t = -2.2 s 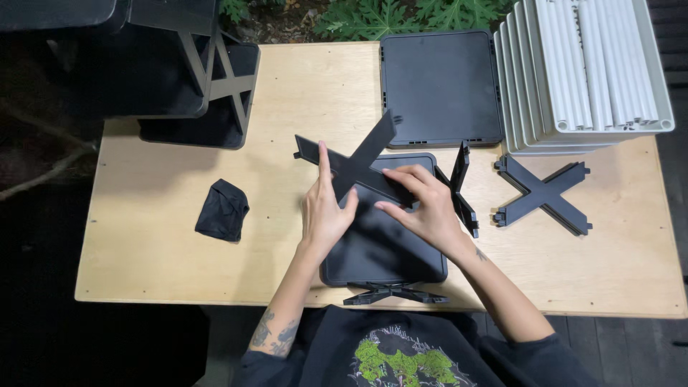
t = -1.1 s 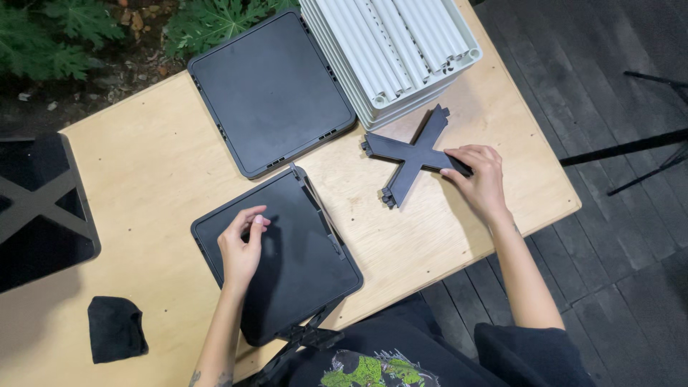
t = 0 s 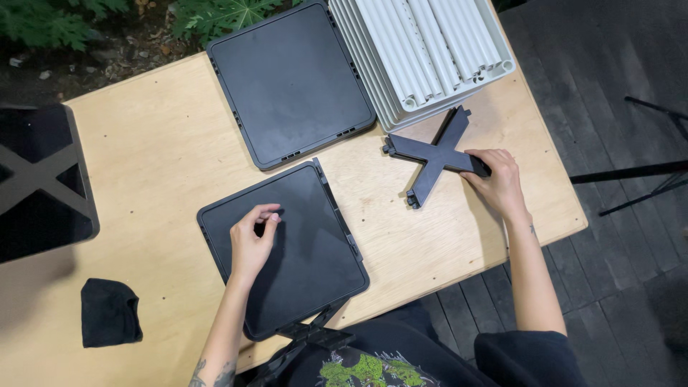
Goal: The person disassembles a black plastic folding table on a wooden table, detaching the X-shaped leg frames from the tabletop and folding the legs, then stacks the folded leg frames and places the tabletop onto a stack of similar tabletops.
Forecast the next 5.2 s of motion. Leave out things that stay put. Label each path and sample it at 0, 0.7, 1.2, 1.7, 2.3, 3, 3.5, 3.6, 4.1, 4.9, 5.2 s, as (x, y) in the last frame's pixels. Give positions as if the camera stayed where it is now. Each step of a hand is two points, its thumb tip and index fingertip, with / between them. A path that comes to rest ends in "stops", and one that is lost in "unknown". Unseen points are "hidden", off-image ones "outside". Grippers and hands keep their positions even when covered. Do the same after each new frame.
black X-shaped leg frame: (338, 213) (331, 211) (337, 206) (339, 202) (349, 197) (351, 185) (407, 203) (435, 175) (442, 159) stops
left hand: (276, 214)/(276, 205) (352, 253)/(318, 183) (350, 253)/(319, 180) (351, 251)/(318, 177) (352, 249)/(319, 175) (356, 251)/(314, 176) (352, 258)/(313, 180) (350, 258)/(312, 181) (343, 264)/(306, 186) (377, 238)/(353, 207) (432, 210)/(413, 196)
right hand: (461, 174)/(468, 151) (329, 214)/(344, 189) (332, 196)/(330, 176) (335, 196)/(333, 178) (343, 194)/(341, 173) (345, 180)/(337, 166) (422, 218)/(415, 175) (452, 204)/(449, 170) (451, 178)/(454, 152) (449, 180)/(462, 154) (451, 175)/(460, 154)

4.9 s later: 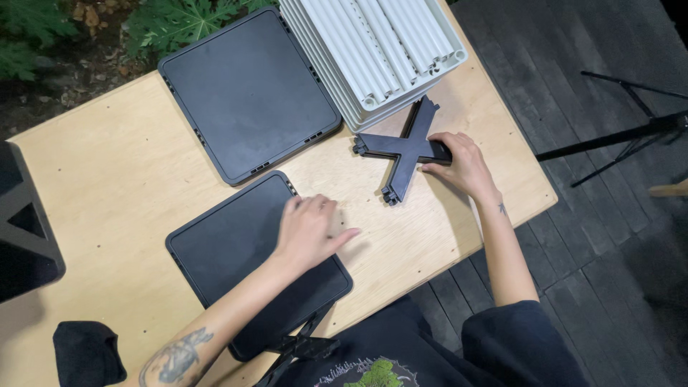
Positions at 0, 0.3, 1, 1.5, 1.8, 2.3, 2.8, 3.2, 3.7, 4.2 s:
black X-shaped leg frame: (299, 345) (299, 345) (299, 345) (308, 332) (314, 328) (319, 330) (320, 304) (332, 305) (317, 326) (313, 342)
left hand: (358, 235)/(331, 208) (410, 200)/(390, 189) (286, 227)/(283, 228) (299, 334)/(285, 295) (305, 330)/(290, 288) (306, 333)/(282, 286) (311, 325)/(304, 279) (313, 325)/(305, 278) (322, 330)/(310, 293) (331, 331)/(330, 324)
right hand: (423, 169)/(432, 141) (424, 164)/(430, 142) (411, 230)/(405, 199) (321, 321)/(319, 309) (325, 316)/(326, 306) (327, 316)/(330, 308) (328, 304)/(327, 297) (336, 306)/(337, 297) (328, 312)/(321, 297) (340, 302)/(335, 285)

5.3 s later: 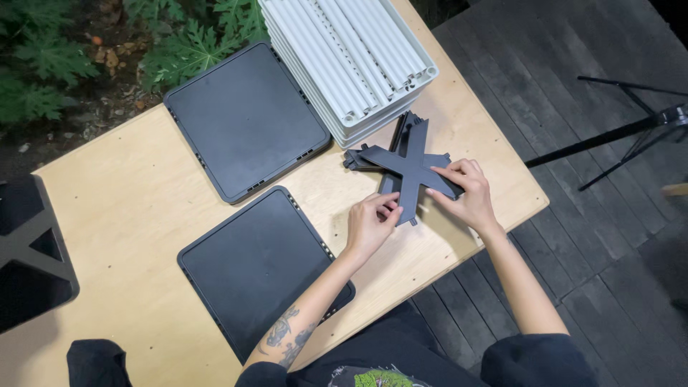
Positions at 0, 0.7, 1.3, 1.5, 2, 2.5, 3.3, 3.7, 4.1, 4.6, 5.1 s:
black X-shaped leg frame: (412, 171) (414, 158) (402, 160) (400, 161) (401, 162) (396, 156) stops
black square plastic tabletop: (263, 274) (263, 274) (263, 274) (263, 274) (263, 274) (263, 274) (233, 164) (235, 114) (246, 112) stops
left hand: (400, 209)/(397, 194) (376, 173)/(390, 151) (365, 168)/(377, 147) (362, 173)/(371, 162) (371, 164)/(375, 159) (256, 252)/(247, 247) (191, 208)/(163, 195) (198, 139)/(177, 128) (210, 142)/(191, 131) (197, 156)/(176, 144) outside
right hand: (431, 192)/(436, 168) (408, 205)/(418, 171) (399, 206)/(405, 178) (396, 203)/(401, 177) (400, 203)/(403, 178) (350, 247)/(347, 234) (286, 146)/(305, 110) (260, 100)/(285, 70) (268, 129)/(287, 94) (273, 129)/(282, 100) (79, 218)/(60, 187)

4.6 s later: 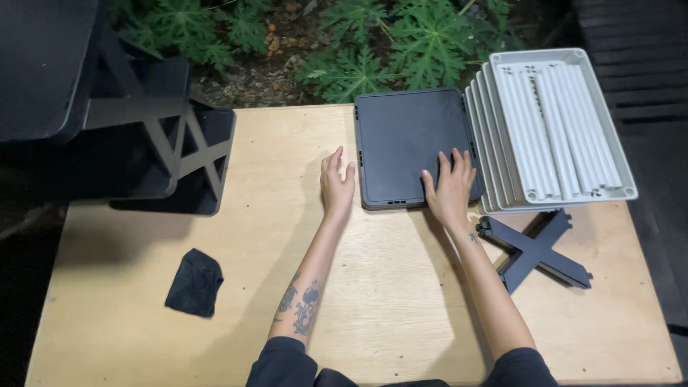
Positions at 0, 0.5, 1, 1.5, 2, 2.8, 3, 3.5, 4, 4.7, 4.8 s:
black tiered plastic table rack: (124, 145) (124, 145) (137, 143) (243, 203) (378, 316) (375, 348) (374, 359) outside (356, 366) (275, 281) (277, 290)
black square plastic tabletop: (45, 67) (45, 67) (85, 61) (206, 82) (381, 179) (430, 241) (427, 242) (398, 237) (365, 222) (282, 123) (288, 125)
left hand: (351, 161)/(341, 143) (118, 213)/(113, 206) (45, 171)/(23, 151) (138, 264)/(120, 231) (280, 355)/(267, 315) outside/(295, 307) outside/(311, 327) (227, 322)/(264, 297) (212, 194)/(254, 196) (109, 83)/(160, 88) (111, 83)/(140, 73)
right hand: (423, 169)/(442, 150) (261, 167)/(263, 138) (141, 160)/(158, 103) (311, 210)/(301, 160) (472, 325)/(471, 299) (595, 275)/(567, 203) (550, 269)/(542, 183) (519, 220)/(509, 164) (468, 153)/(442, 159) (347, 32)/(332, 53) (358, 34)/(347, 57)

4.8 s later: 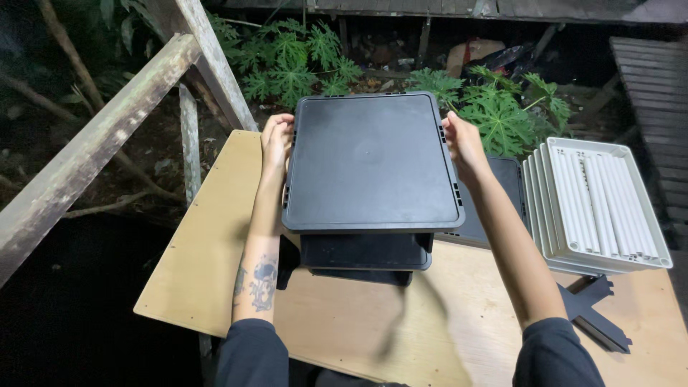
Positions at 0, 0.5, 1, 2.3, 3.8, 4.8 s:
black tiered plastic table rack: (365, 247) (365, 247) (365, 247) (365, 247) (332, 219) (334, 221)
black square plastic tabletop: (371, 161) (372, 164) (375, 167) (381, 173) (323, 138) (325, 142)
left hand: (287, 104)/(300, 103) (303, 111)/(323, 107) (311, 112)/(330, 108) (270, 129)/(288, 127) (257, 195)/(248, 163) (244, 194)/(245, 161)
right hand: (448, 104)/(436, 117) (427, 120)/(419, 111) (428, 120)/(420, 112) (438, 124)/(433, 119) (406, 129)/(389, 132) (391, 76)/(374, 89)

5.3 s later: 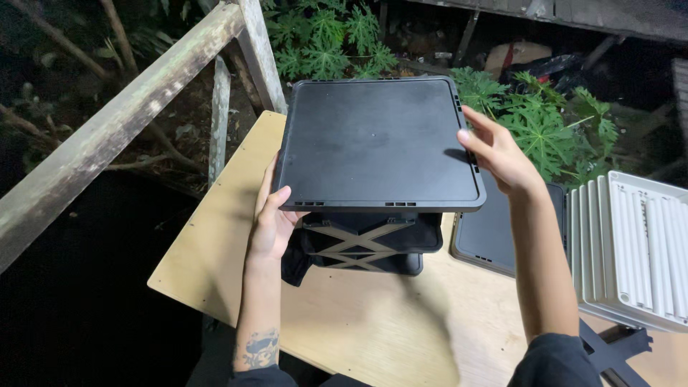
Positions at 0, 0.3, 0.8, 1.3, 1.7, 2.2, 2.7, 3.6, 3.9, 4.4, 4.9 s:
black square plastic tabletop: (376, 142) (379, 139) (381, 141) (389, 114) (517, 127) (543, 198) (502, 217) (516, 223) stops
left hand: (280, 187)/(284, 153) (288, 132)/(309, 118) (300, 121)/(319, 110) (288, 92)/(303, 78) (226, 250)/(255, 236) (477, 229)/(460, 209) (442, 217)/(441, 199) (457, 220)/(456, 202) (465, 242)/(461, 222) (335, 260)/(315, 253) (333, 239)/(327, 239)
right hand: (459, 136)/(462, 111) (459, 136)/(455, 104) (459, 140)/(457, 109) (474, 132)/(470, 98) (610, 177)/(592, 162) (532, 254)/(554, 250) (533, 271)/(531, 267) (544, 273)/(531, 288) (523, 279)/(513, 290) (408, 257)/(410, 243) (377, 241)/(389, 237)

